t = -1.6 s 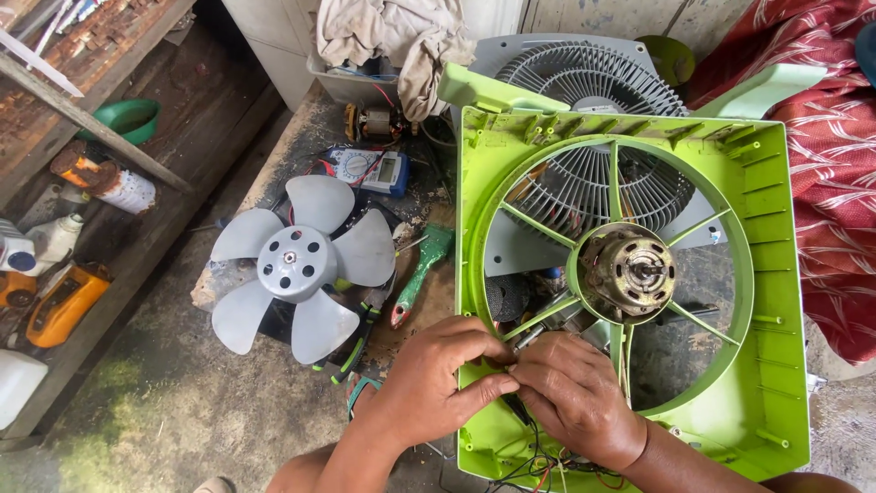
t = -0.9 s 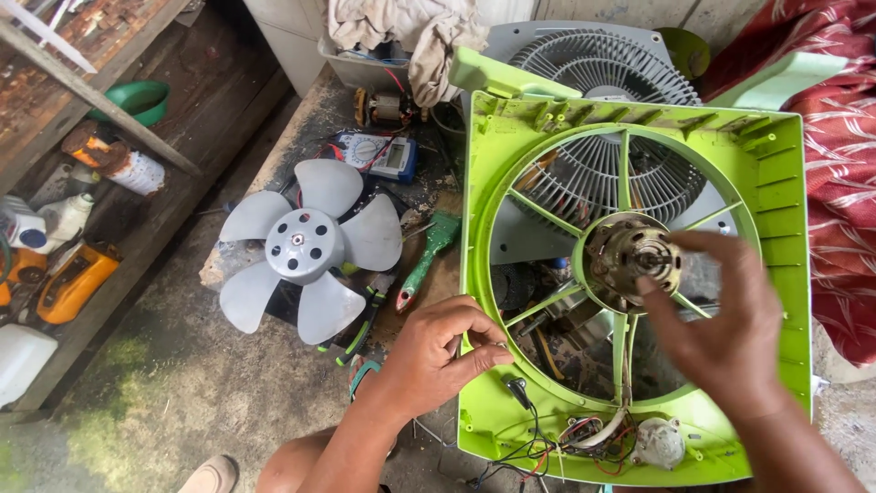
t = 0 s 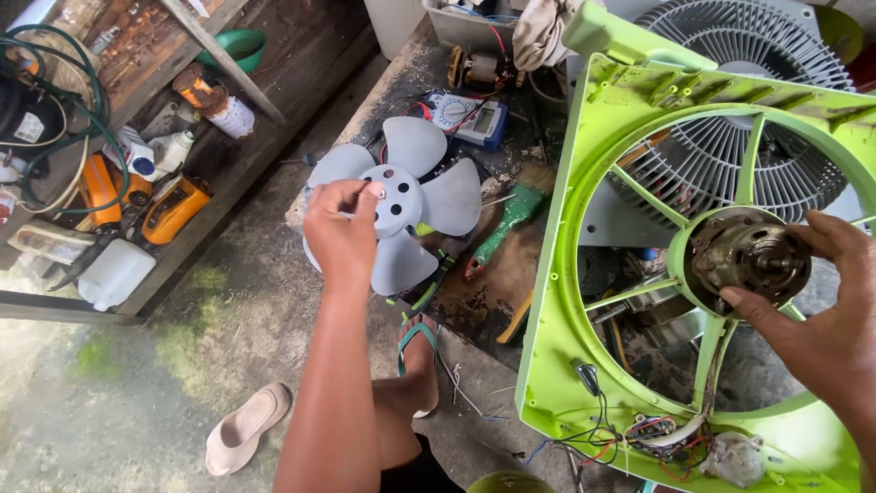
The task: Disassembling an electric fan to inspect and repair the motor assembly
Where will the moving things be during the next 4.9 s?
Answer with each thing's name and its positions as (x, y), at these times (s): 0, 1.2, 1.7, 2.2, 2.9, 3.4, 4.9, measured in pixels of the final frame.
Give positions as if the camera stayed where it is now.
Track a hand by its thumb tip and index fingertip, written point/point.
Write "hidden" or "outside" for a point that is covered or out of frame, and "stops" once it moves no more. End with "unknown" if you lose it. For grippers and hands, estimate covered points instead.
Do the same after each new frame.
green fan housing with mounted motor: (732, 274) (744, 277) (749, 273) (747, 278) (748, 276) (743, 269) (703, 271)
left hand: (379, 190)/(375, 192) (378, 192)/(364, 181) (450, 203)/(441, 189) (506, 218)/(500, 205) (588, 237)/(575, 213) (564, 222)/(563, 215) (549, 217)/(542, 207)
right hand: (735, 296)/(813, 216) (743, 310)/(802, 228) (743, 306)/(806, 231) (815, 296)/outside outside outside outside

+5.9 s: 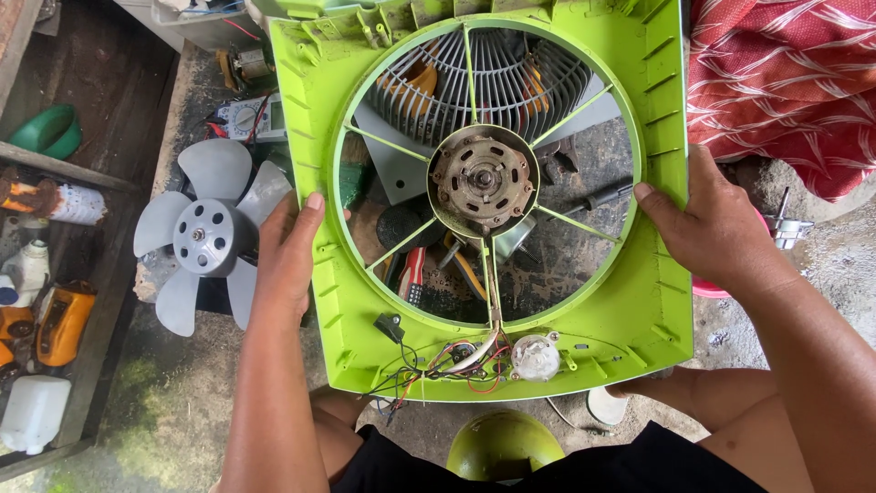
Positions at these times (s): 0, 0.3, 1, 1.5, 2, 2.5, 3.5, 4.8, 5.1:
green fan housing with mounted motor: (483, 185) (484, 185) (484, 185) (484, 186) (484, 185) (482, 186) (484, 185) (576, 323) (565, 328)
left hand: (319, 196)/(329, 187) (319, 196)/(331, 192) (321, 197)/(332, 190) (321, 198)/(331, 191) (322, 197)/(330, 190) (322, 199)/(331, 191) (322, 193)/(334, 190) (405, 310)/(422, 291) (404, 310)/(419, 299)
right hand: (641, 190)/(672, 176) (642, 192)/(671, 176) (639, 192)/(672, 179) (639, 191)/(678, 186) (638, 189)/(682, 186) (638, 189)/(683, 190) (633, 181)/(655, 151) (723, 357)/(745, 331) (712, 358)/(730, 339)

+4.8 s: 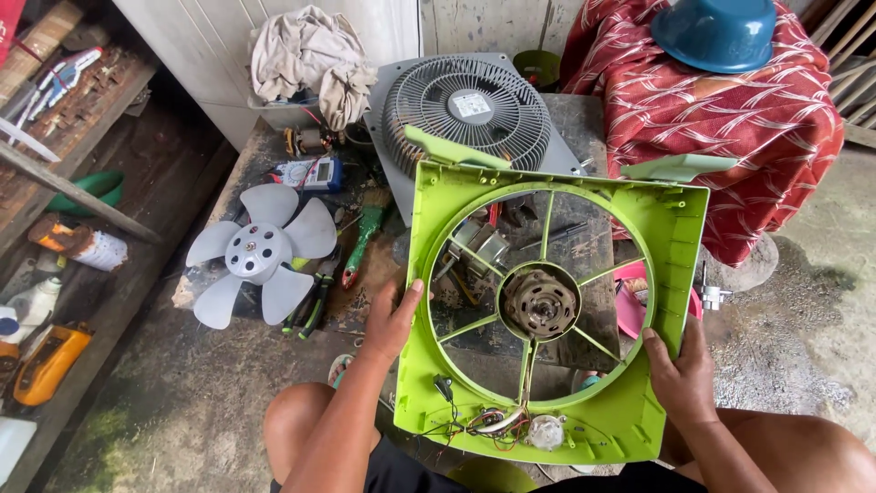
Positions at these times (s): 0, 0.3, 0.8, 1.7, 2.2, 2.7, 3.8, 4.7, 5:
green fan housing with mounted motor: (541, 304) (533, 313) (531, 312) (532, 310) (531, 311) (522, 310) stops
left hand: (418, 283)/(428, 281) (415, 291)/(424, 294) (419, 287)/(396, 285) (422, 284)/(407, 285) (415, 284)/(403, 270) stops
right hand: (647, 335)/(661, 318) (640, 337)/(652, 326) (636, 338)/(667, 319) (629, 335)/(649, 317) (607, 327)/(616, 310) (538, 315)/(539, 303) (544, 315)/(541, 307) (537, 310)/(537, 306) (536, 310)/(536, 305)

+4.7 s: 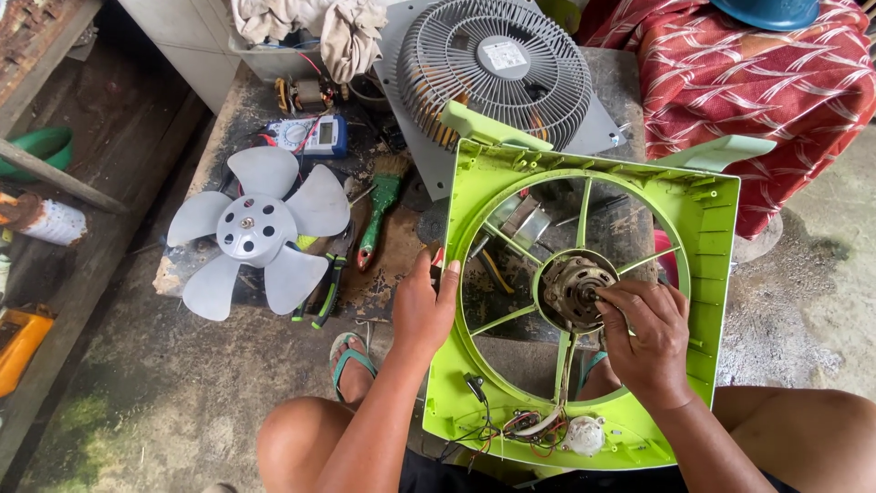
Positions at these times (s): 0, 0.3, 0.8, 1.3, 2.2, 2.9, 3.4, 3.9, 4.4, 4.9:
green fan housing with mounted motor: (576, 296) (577, 296) (580, 295) (573, 295) (566, 296) (565, 296) (566, 296) (566, 297) (577, 299) (588, 273)
left hand: (450, 264)/(433, 247) (450, 264)/(433, 245) (452, 263)/(436, 244) (451, 264)/(434, 245) (471, 264)/(457, 256) (472, 265)/(457, 254) (471, 264)/(457, 259) (469, 263)/(455, 247) (467, 263)/(456, 241) (448, 242)/(437, 218)
right hand: (599, 300)/(599, 296) (598, 300)/(598, 295) (597, 298)/(599, 296) (598, 299)/(597, 297) (623, 296)/(629, 302) (621, 297)/(623, 299) (622, 298)/(620, 294) (618, 299)/(619, 297) (679, 317)/(714, 312) (726, 291)/(735, 315)

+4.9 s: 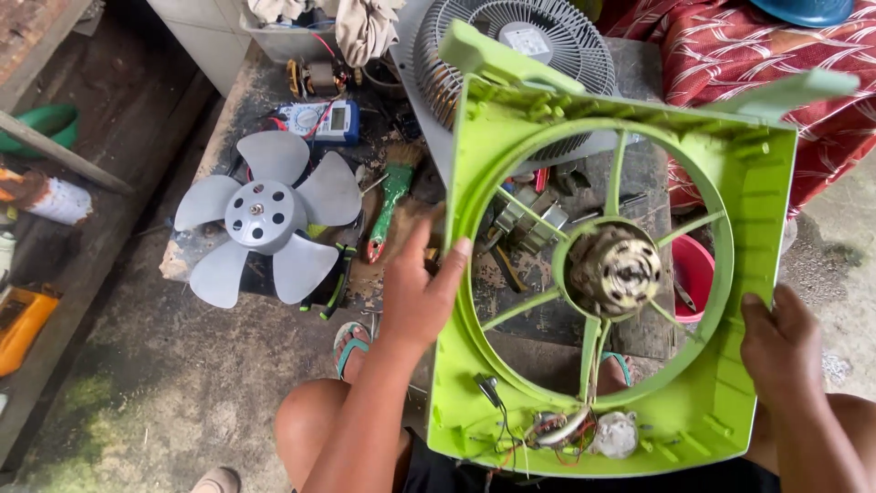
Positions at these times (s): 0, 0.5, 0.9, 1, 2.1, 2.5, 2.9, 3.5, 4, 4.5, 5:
green fan housing with mounted motor: (606, 274) (550, 143) (536, 145) (533, 146) (549, 172) (546, 172) (542, 175) (521, 175) (528, 156) (539, 113) (525, 149)
silver spare fan motor: (531, 219) (531, 219) (531, 219) (531, 219) (531, 219) (531, 219) (531, 219) (531, 219) (531, 219) (529, 198) (581, 224)
left hand: (467, 238)/(455, 213) (406, 119)/(399, 107) (395, 139)/(394, 132) (390, 141)/(391, 141) (524, 195)/(490, 147) (517, 200)/(490, 145) (514, 200)/(488, 145) (513, 201)/(481, 143) (524, 163)/(468, 99) (519, 112)/(458, 29) (509, 151)/(438, 77)
right hand: (746, 297)/(754, 321) (688, 158)/(679, 148) (655, 169)/(666, 151) (652, 168)/(663, 144) (634, 182)/(647, 119) (633, 185)/(649, 122) (629, 186)/(645, 123) (622, 194)/(636, 129) (704, 128)/(672, 99) (639, 224)/(634, 157) (603, 238)/(602, 195)

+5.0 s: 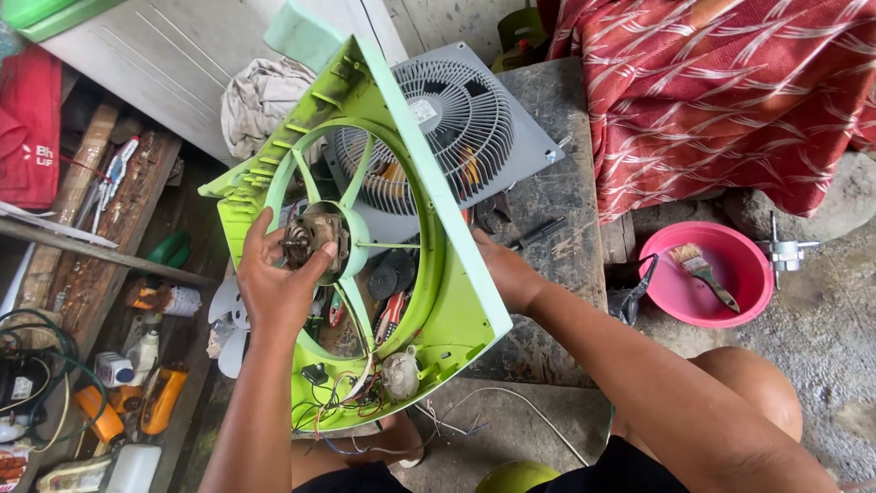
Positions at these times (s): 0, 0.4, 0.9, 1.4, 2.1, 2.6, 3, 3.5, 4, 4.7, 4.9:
green fan housing with mounted motor: (342, 246) (355, 248) (397, 247) (410, 249) (408, 247) (410, 245) (408, 251) (408, 257) stops
silver spare fan motor: (473, 273) (514, 286) (702, 197) (678, 335) (611, 282) (624, 279) hidden hidden hidden hidden hidden
black screwdriver: (537, 233) (537, 233) (537, 233) (537, 233) (537, 233) (537, 233) (537, 233) (560, 225) (587, 216) (337, 256) (326, 258)
left hand: (328, 252)/(262, 215) (341, 253)/(280, 215) (407, 249)/(350, 208) (427, 259)/(378, 223) (426, 262)/(382, 227) (432, 257)/(385, 225) (428, 264)/(386, 228) (353, 329)/(332, 300) (351, 311)/(343, 288) (368, 281)/(356, 260) (368, 278)/(357, 257)
right hand: (464, 292)/(450, 256) (515, 313)/(499, 281) (691, 238)/(717, 174) (667, 356)/(684, 319) (607, 305)/(619, 272) (651, 339)/(673, 308) (725, 307)/(730, 297) (572, 241)/(558, 216) (598, 223)/(601, 209) (350, 252)/(350, 236) (335, 253)/(334, 241)

